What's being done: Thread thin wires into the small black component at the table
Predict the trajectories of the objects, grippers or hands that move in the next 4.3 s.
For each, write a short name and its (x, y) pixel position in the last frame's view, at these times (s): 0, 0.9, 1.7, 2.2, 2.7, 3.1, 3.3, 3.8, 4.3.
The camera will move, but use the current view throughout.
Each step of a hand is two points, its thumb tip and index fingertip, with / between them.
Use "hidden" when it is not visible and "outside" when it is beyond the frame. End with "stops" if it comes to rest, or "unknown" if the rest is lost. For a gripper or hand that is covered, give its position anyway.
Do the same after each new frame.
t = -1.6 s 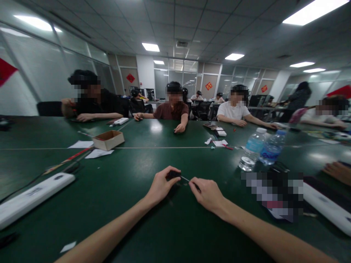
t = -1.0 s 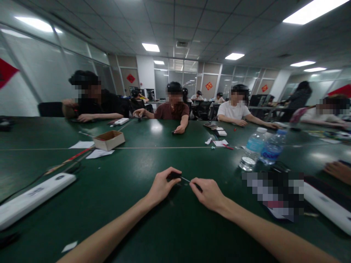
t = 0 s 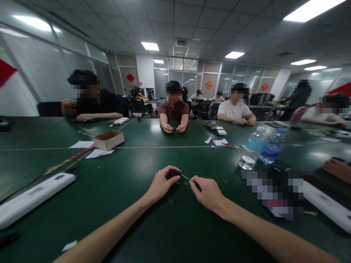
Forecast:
small black component: (172, 174) (179, 181) (173, 173) (173, 174) (173, 175) (172, 175) (173, 175) stops
dark-handled screwdriver: (193, 183) (191, 192) (192, 183) (192, 183) (192, 183) (192, 183) (192, 183) (193, 183) (192, 189)
left hand: (180, 177)/(181, 172) (184, 185)/(186, 180) (180, 175)/(180, 170) (180, 177)/(181, 171) (180, 177)/(181, 171) (179, 177)/(181, 170) (179, 178)/(181, 171) (179, 178)/(182, 172) (180, 179)/(183, 174)
right hand: (192, 183)/(190, 184) (189, 193)/(188, 193) (191, 184)/(190, 186) (191, 184)/(190, 186) (191, 183)/(191, 185) (191, 184)/(190, 186) (191, 184)/(190, 185) (192, 184)/(190, 185) (190, 191)/(188, 192)

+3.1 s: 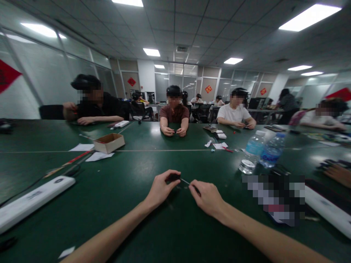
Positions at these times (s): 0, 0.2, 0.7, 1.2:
right hand: (192, 187)/(190, 190) (191, 187)/(190, 189) (192, 188)/(190, 189) (190, 194)/(188, 196)

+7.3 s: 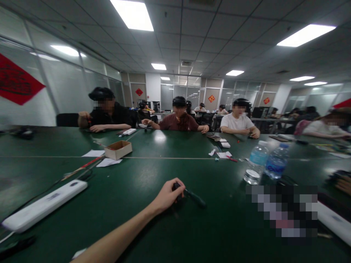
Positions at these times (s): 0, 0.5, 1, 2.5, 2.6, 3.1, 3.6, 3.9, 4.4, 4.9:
small black component: (177, 190) (177, 189) (178, 187) (179, 181) (179, 181) (180, 182) (181, 184) stops
left hand: (185, 186)/(185, 188) (185, 186)/(185, 188) (181, 190)/(184, 183) (180, 182)/(183, 174) (181, 182)/(183, 175) (182, 183)/(185, 176) (182, 184)/(186, 179) (182, 185)/(186, 182) (182, 184)/(186, 184) (183, 185)/(186, 186)

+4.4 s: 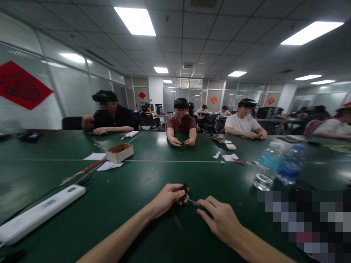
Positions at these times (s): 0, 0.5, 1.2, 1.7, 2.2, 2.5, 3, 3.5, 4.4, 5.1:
right hand: (202, 212)/(198, 205) (202, 209)/(198, 205) (204, 205)/(200, 200) (204, 205)/(201, 202) (203, 208)/(201, 205) (203, 207)/(201, 203) (203, 204)/(201, 200) (203, 207)/(200, 204) stops

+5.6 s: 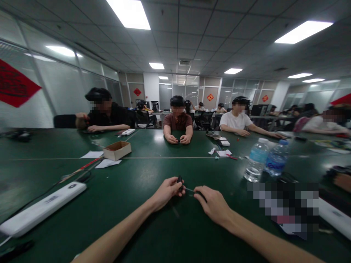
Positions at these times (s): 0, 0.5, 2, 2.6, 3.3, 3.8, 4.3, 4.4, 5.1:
small black component: (180, 184) (180, 185) (180, 184) (181, 186) (190, 193) (184, 186) (183, 186) (183, 187) (183, 196)
dark-handled screwdriver: (197, 193) (198, 192) (198, 195) (198, 195) (202, 185) (198, 189) (198, 191) (198, 191) (200, 199)
left hand: (183, 182)/(185, 182) (182, 183)/(185, 183) (182, 182)/(185, 183) (184, 183)/(185, 187) (192, 190)/(195, 191) (184, 184)/(188, 185) (184, 183)/(188, 179) (184, 183)/(189, 179) (186, 196)/(187, 204)
right hand: (197, 196)/(194, 193) (198, 194)/(195, 192) (197, 196)/(194, 194) (198, 199)/(194, 195) (202, 187)/(198, 185) (199, 193)/(195, 188) (198, 194)/(194, 187) (199, 194)/(194, 188) (200, 202)/(195, 200)

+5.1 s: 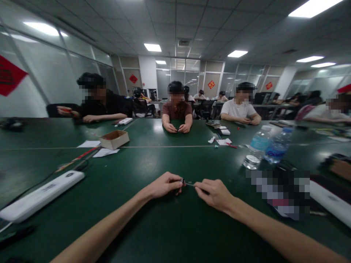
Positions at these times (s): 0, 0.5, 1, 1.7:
small black component: (182, 183) (179, 194) (179, 188) (168, 170)
dark-handled screwdriver: (199, 186) (197, 195) (198, 190) (199, 181)
left hand: (185, 184)/(186, 191) (182, 194)/(183, 200) (183, 187)/(183, 193) (168, 166)/(172, 165)
right hand: (199, 189)/(194, 187) (198, 196)/(195, 198) (198, 192)/(195, 193) (198, 182)/(194, 182)

